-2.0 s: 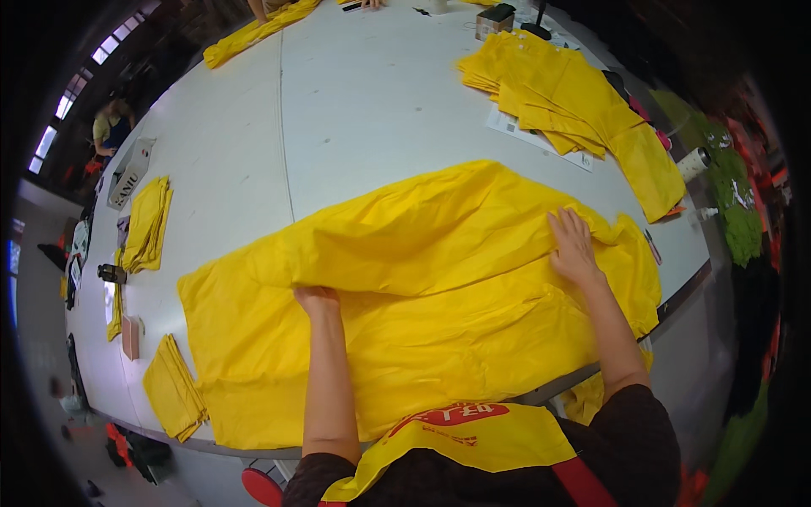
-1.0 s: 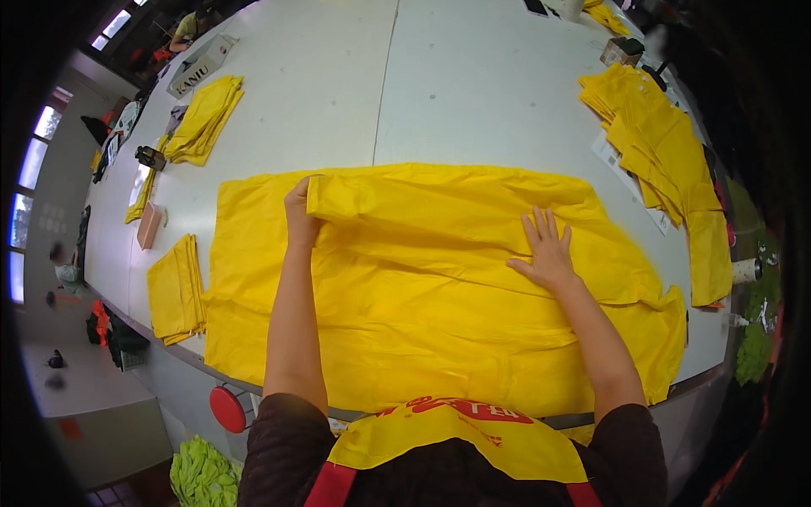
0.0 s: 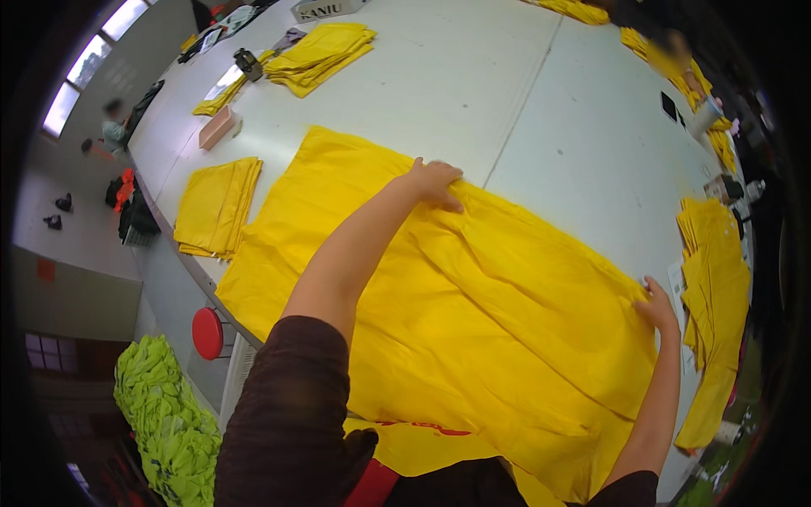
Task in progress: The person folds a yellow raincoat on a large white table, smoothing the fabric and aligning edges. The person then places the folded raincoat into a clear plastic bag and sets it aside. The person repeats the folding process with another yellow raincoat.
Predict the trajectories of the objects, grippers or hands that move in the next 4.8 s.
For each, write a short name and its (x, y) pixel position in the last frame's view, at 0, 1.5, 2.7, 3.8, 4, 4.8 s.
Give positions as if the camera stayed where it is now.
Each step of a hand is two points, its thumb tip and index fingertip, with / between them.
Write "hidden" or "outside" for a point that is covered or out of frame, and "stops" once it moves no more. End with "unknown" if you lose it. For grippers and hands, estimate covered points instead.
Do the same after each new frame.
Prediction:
yellow raincoat: (456, 311) (438, 345) (384, 330) (448, 366) (453, 367) (397, 384)
left hand: (454, 204)/(456, 172) (318, 329)/(321, 321) (274, 263)/(264, 248) (322, 302)/(314, 280) (309, 309)/(308, 294) (401, 372)/(406, 359)
right hand: (639, 302)/(644, 279) (593, 446)/(595, 424) (314, 248)/(320, 250) (352, 282)/(354, 280) (326, 285)/(344, 291) (323, 378)/(295, 324)

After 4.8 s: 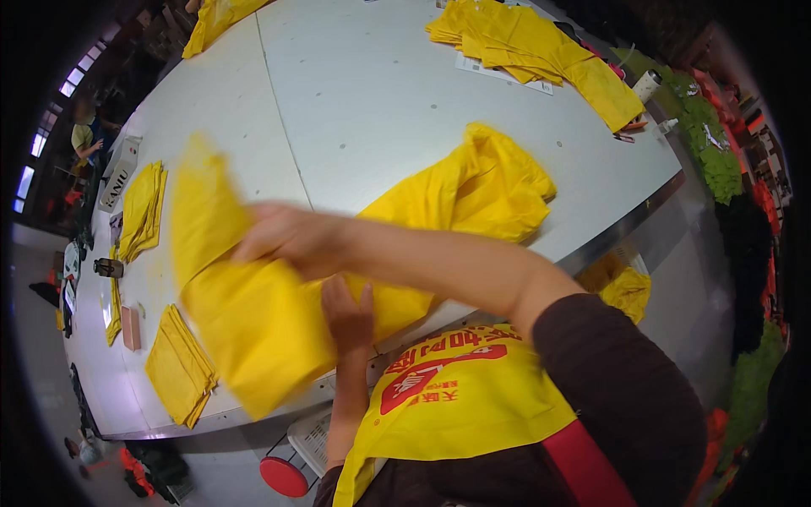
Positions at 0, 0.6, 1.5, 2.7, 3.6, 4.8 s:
yellow raincoat: (342, 279) (426, 241) (418, 243) (426, 240) (439, 239) (491, 199)
left hand: (363, 295)/(357, 284) (356, 299)/(344, 291) (363, 297)/(349, 290) (384, 309)/(368, 300) (429, 256)/(397, 225) (507, 211)/(483, 170)
right hand: (247, 260)/(214, 250) (505, 187)/(492, 175) (536, 173)/(539, 164) (508, 175)/(520, 180) (465, 190)/(473, 155) (447, 224)/(431, 228)

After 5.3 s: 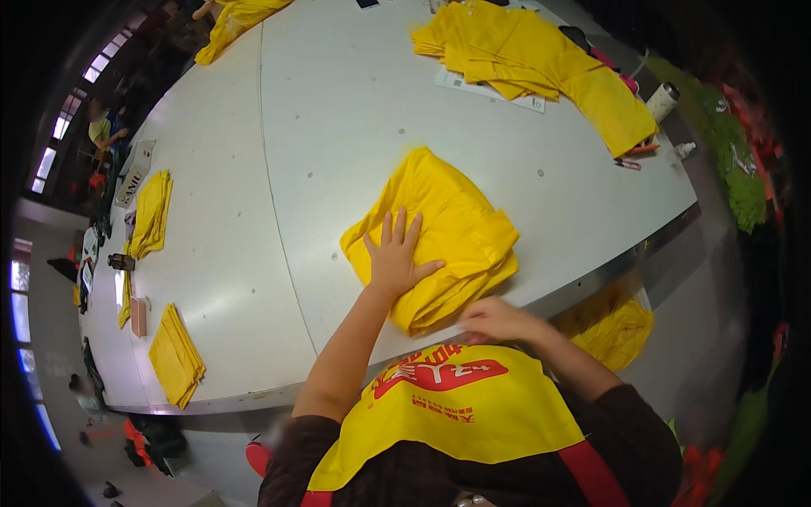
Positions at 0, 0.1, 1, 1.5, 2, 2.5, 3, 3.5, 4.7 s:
yellow raincoat: (433, 238) (437, 237) (389, 282) (406, 293) (408, 295) (408, 285) (458, 262) (518, 236) (393, 322)
yellow POSEIDON pouch with clear front: (175, 356) (175, 356) (175, 356) (175, 356) (175, 356) (175, 356) (175, 356) (173, 353) (311, 277)
left hand: (439, 263)/(417, 216) (442, 263)/(419, 217) (382, 334)/(380, 319) (416, 339)/(417, 327) (422, 333)/(412, 330) (434, 308)/(436, 290) (204, 316)/(196, 314) (201, 345)/(203, 348) (328, 299)/(328, 297)
right hand: (459, 317)/(458, 312) (513, 262)/(514, 251) (457, 319)/(480, 322) (386, 272)/(393, 249) (395, 260)/(407, 270) (416, 330)/(402, 267) (466, 265)/(461, 242) (524, 242)/(526, 230) (427, 313)/(379, 282)

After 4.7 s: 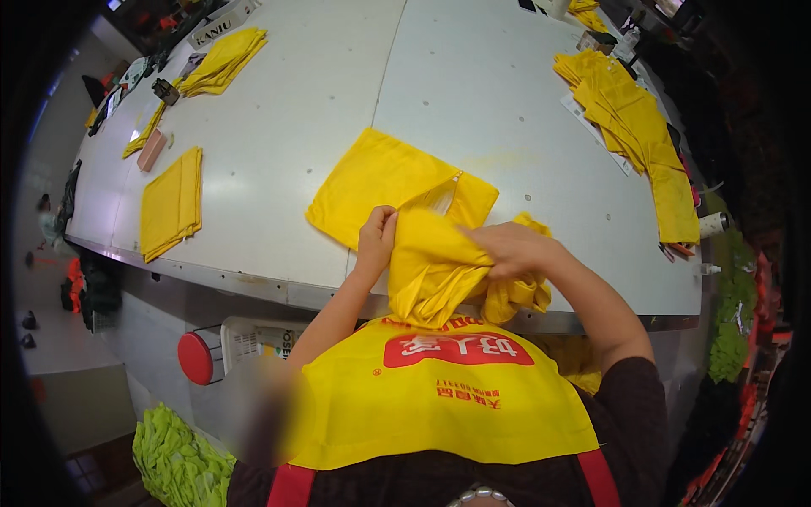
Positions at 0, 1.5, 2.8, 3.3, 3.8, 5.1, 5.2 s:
yellow raincoat: (454, 266) (496, 264) (469, 228) (471, 229) (470, 225) (497, 225) (508, 220)
yellow POSEIDON pouch with clear front: (393, 188) (459, 172) (467, 171) (459, 173) (456, 176) (457, 163) (461, 165)
left hand: (395, 217)/(393, 216) (426, 274)/(423, 247) (435, 276)/(434, 276) (408, 260)/(403, 261) (467, 266)/(460, 275) (461, 208)/(460, 204) (468, 223)/(467, 220)
right hand: (489, 273)/(460, 224) (505, 203)/(499, 190) (489, 193)/(481, 184) (487, 184)/(480, 178) (458, 177)/(462, 179) (462, 190)/(465, 161) (460, 182)/(464, 157)

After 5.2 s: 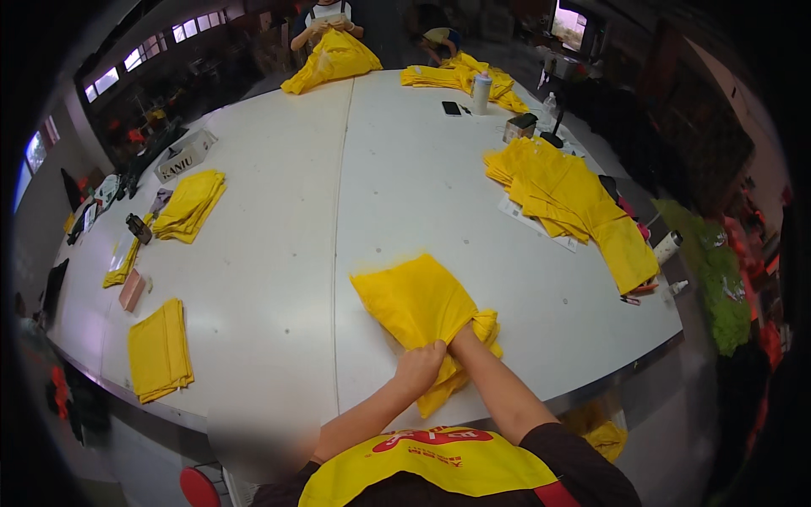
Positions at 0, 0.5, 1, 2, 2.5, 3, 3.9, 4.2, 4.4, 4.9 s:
yellow raincoat: (471, 340) (471, 326) (473, 329) (418, 369) (402, 354) (403, 357) (372, 368) (386, 375) (403, 374) (379, 365)
yellow POSEIDON pouch with clear front: (418, 308) (405, 303) (400, 317) (417, 322) (412, 323) (414, 323) (402, 332) stops
left hand: (436, 356)/(434, 353) (423, 354)/(426, 344) (439, 358)/(437, 355) (384, 356)/(379, 332) (399, 387)/(397, 378) (396, 382)/(389, 374) (402, 413)/(399, 412) (418, 404)/(416, 403) (421, 402)/(419, 399) (429, 399)/(435, 396)
right hand: (421, 318)/(420, 294) (399, 309)/(399, 284) (397, 341)/(400, 315) (441, 382)/(425, 359) (429, 355)/(417, 341) (429, 358)/(412, 339) (389, 390)/(370, 380) (401, 385)/(384, 365) (456, 389)/(440, 365) (433, 387)/(433, 383)

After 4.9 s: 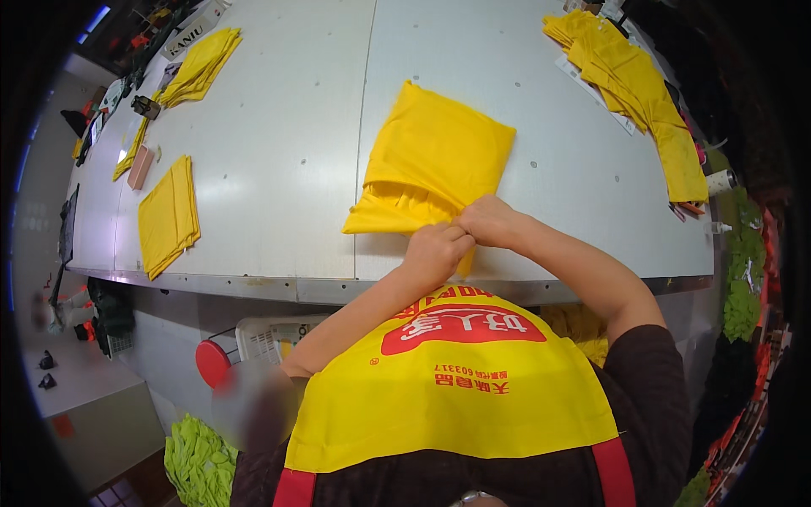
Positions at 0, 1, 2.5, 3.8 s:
yellow POSEIDON pouch with clear front: (435, 165) (434, 176) (437, 182) (421, 223)
left hand: (463, 245)/(470, 242) (436, 239)/(434, 231) (454, 228)/(450, 221) (463, 221)/(440, 192)
right hand: (467, 233)/(467, 230) (444, 219)/(446, 219) (481, 224)/(486, 231) (501, 200)/(493, 193)

